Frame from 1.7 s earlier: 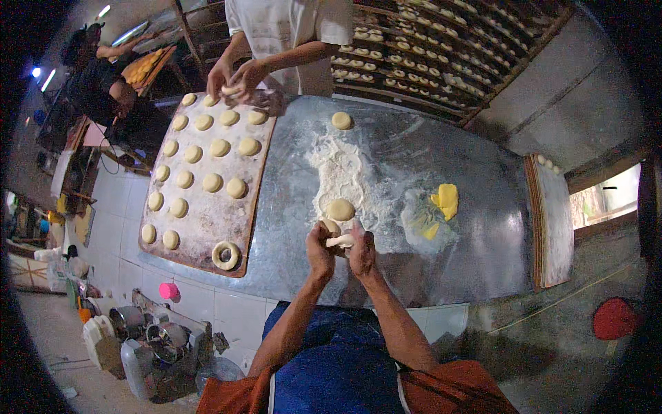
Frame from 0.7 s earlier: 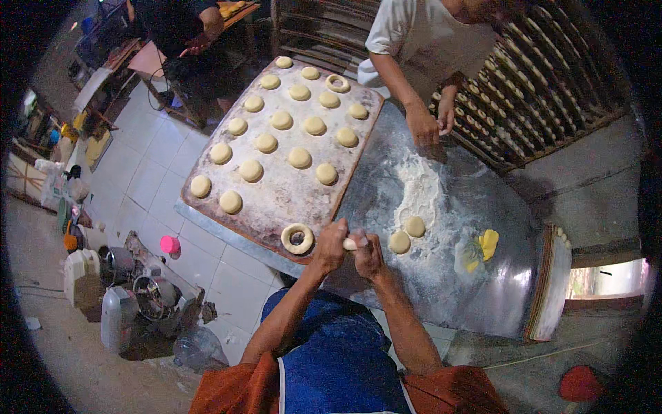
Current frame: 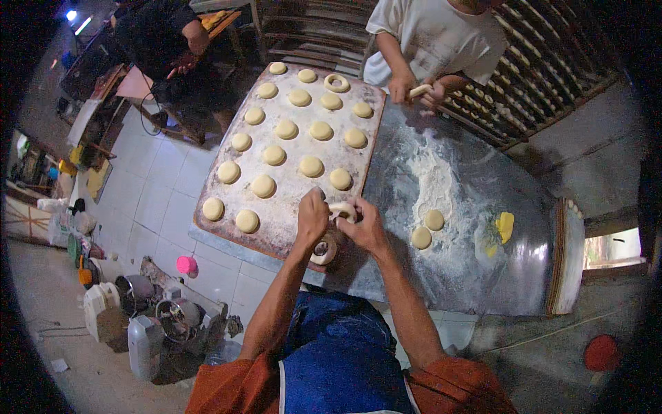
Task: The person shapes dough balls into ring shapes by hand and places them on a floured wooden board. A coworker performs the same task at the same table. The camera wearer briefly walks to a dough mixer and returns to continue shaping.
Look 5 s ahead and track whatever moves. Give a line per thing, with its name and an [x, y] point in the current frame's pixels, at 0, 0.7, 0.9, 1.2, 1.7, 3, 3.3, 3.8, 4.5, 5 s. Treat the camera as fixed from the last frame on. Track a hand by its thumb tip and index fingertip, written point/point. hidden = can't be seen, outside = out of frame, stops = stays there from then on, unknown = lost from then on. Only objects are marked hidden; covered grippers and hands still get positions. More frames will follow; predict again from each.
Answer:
dough piece: [340, 179] [337, 185] [381, 203] [447, 204] [463, 214] [397, 230] [368, 235] [323, 240] [281, 240] [280, 238]
dough piece: [263, 186] [260, 173] [255, 189] [331, 182] [435, 192] stops
left hand: [323, 195]/[322, 204] [274, 182]/[264, 173] [259, 192]/[254, 183] [337, 191]/[333, 179] [461, 214]/[455, 211] [387, 212]/[387, 226] [355, 219]/[357, 227] [312, 221]/[321, 230] [267, 224]/[264, 228] [275, 229]/[267, 229]
right hand: [339, 218]/[346, 210] [335, 191]/[338, 176] [380, 204]/[382, 191] [448, 202]/[454, 196] [457, 219]/[467, 209] [398, 222]/[397, 226] [370, 234]/[371, 233] [331, 234]/[335, 239] [297, 233]/[302, 209] [313, 172]/[312, 157]

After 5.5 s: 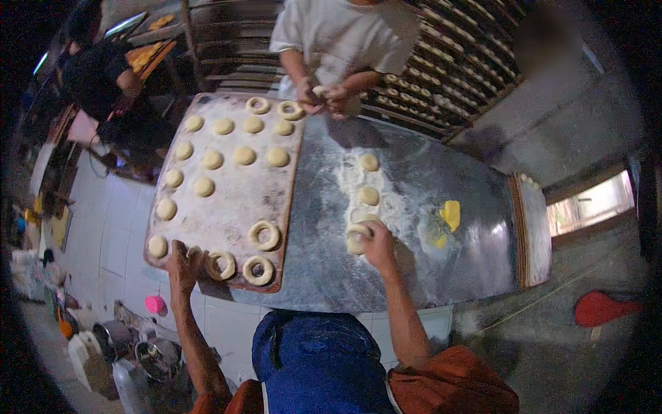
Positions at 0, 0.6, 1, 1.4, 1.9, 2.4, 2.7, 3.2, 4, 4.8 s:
dough piece: [358, 234] [395, 242] [401, 244] [388, 243] [359, 247] [321, 255] [295, 260] [265, 259] [235, 227] [228, 228]
dough piece: [193, 255] [351, 214] [351, 214] [351, 214] [351, 214] [351, 214] [351, 214] [351, 214] [351, 214] [361, 226]
left hand: [198, 251]/[189, 250] [381, 230]/[373, 222] [395, 235]/[392, 228] [379, 232]/[373, 228] [348, 232]/[348, 243] [305, 240]/[310, 253] [282, 244]/[284, 253] [258, 245]/[263, 251] [222, 221]/[216, 216] [362, 227]/[361, 225]
right hand: [359, 234]/[359, 223] [396, 245]/[402, 237] [399, 253]/[401, 231] [399, 233]/[384, 237] [360, 235]/[353, 241] [318, 249]/[323, 260] [288, 254]/[295, 260] [262, 253]/[271, 261] [302, 217]/[312, 200] [366, 233]/[372, 220]

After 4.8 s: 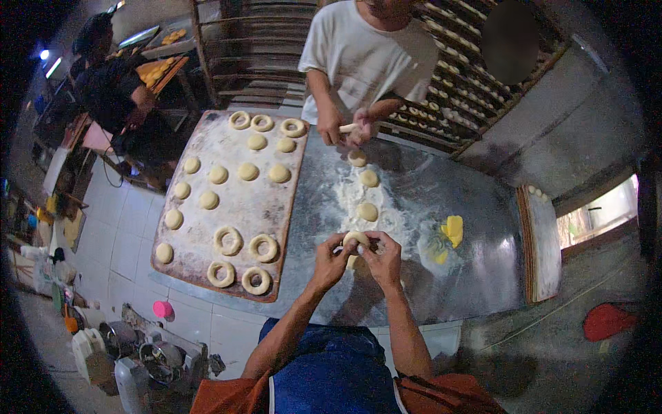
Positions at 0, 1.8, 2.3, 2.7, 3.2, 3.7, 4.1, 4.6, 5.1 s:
dough piece: [356, 240] [305, 269] [247, 274] [206, 276] [194, 262] stops
dough piece: [174, 218] [174, 218] [174, 218] [174, 218] [173, 220] [194, 239] [387, 255] [385, 254] [393, 266]
dough piece: [164, 253] [164, 253] [164, 253] [164, 253] [164, 253] [170, 255] [328, 235] [349, 238] [349, 238]
left hand: [354, 241]/[354, 239] [295, 257]/[300, 264] [232, 260]/[243, 268] [193, 270]/[202, 277] [191, 258]/[185, 257] [174, 258]/[166, 256] [329, 240]/[318, 224] [382, 257]/[380, 254] [385, 265]/[383, 251]
right hand: [360, 247]/[365, 234] [308, 260]/[312, 270] [240, 263]/[252, 274] [202, 269]/[209, 272] [183, 222]/[177, 207] [201, 243]/[198, 230] [390, 257]/[395, 249] [385, 264]/[394, 254] [408, 257]/[393, 250]

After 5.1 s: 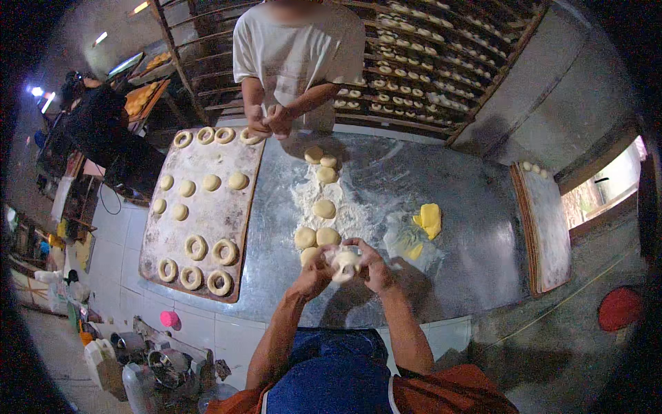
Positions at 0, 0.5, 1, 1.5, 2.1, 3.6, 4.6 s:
dough piece: [344, 265] [298, 268] [253, 268] [214, 267] hidden [170, 240] [170, 240]
dough piece: [308, 256] [308, 256] [308, 256] [308, 256] [308, 256] [316, 257] [334, 260]
left hand: [339, 264]/[338, 249] [299, 246]/[303, 247] [250, 253]/[256, 258] [212, 255]/[218, 261] [195, 255]/[202, 262] [309, 259]/[313, 259] [322, 250]/[317, 246]
right hand: [361, 254]/[347, 247] [314, 244]/[311, 249] [266, 258]/[274, 257] [216, 264]/[228, 268] [200, 270]/[211, 267] [318, 265]/[328, 257] [340, 248]/[334, 251]

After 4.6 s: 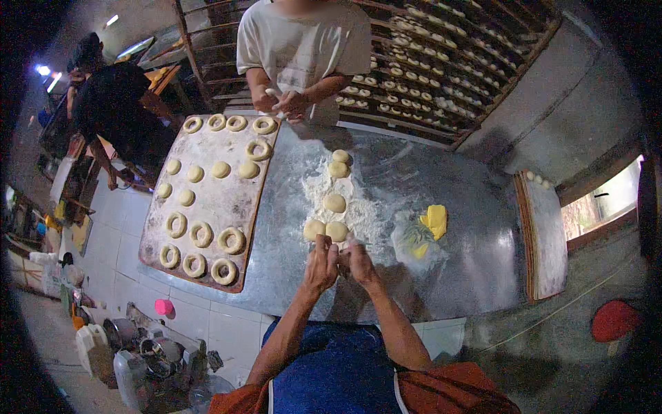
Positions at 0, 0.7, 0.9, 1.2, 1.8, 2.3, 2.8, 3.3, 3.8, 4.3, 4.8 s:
dough piece: [314, 229] [314, 229] [314, 229] [314, 229] [314, 229] [314, 229] [314, 229] [311, 237] [333, 243] [315, 245] [299, 247]
dough piece: [342, 254] [276, 254] [260, 252] [224, 250] [178, 258] [151, 252] stops
left hand: [332, 243]/[327, 239] [264, 243]/[270, 252] [242, 240]/[249, 250] [215, 240]/[224, 247] [170, 250]/[179, 255] [141, 245]/[142, 249] [150, 253]/[146, 248] [303, 239]/[304, 234] [330, 247]/[329, 233] [322, 239]/[317, 239] [286, 240]/[289, 250]
right hand: [348, 242]/[341, 245] [280, 239]/[281, 247] [261, 250]/[267, 247] [219, 238]/[233, 251] [169, 250]/[186, 257] [161, 247]/[158, 221] [319, 248]/[326, 237] [318, 243]/[329, 232] [338, 254]/[332, 233] [328, 234]/[326, 246] [299, 245]/[306, 247]

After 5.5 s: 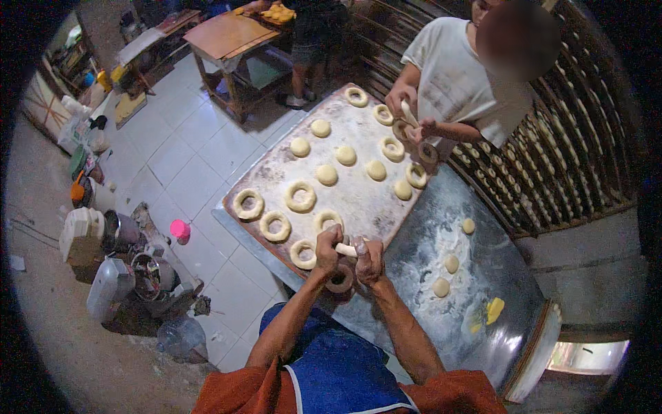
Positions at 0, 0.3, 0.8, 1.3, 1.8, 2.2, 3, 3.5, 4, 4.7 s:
dough piece: [346, 249] [298, 210] [273, 176] stops
dough piece: [326, 175] [326, 175] [327, 183] [328, 190] [443, 308] [450, 311] [442, 316] [427, 294] [404, 274] hidden
dough ball: [300, 147] [300, 147] [300, 147] [292, 146] [428, 270] [434, 285] stops
left hand: [336, 231]/[338, 241] [294, 196]/[292, 209] [266, 164]/[260, 161] [282, 149]/[278, 144] [425, 275]/[428, 262] [446, 311]/[444, 308] [443, 298]/[442, 295] [418, 275]/[422, 286] [399, 254]/[395, 267] [386, 246]/[378, 248]
right hand: [354, 240]/[351, 251] [300, 197]/[309, 215] [319, 175]/[324, 158] [331, 201]/[328, 187] [444, 311]/[450, 308] [445, 315]/[452, 312] [446, 306]/[438, 301] [432, 291]/[426, 285] [413, 270]/[404, 282] [391, 250]/[384, 263]

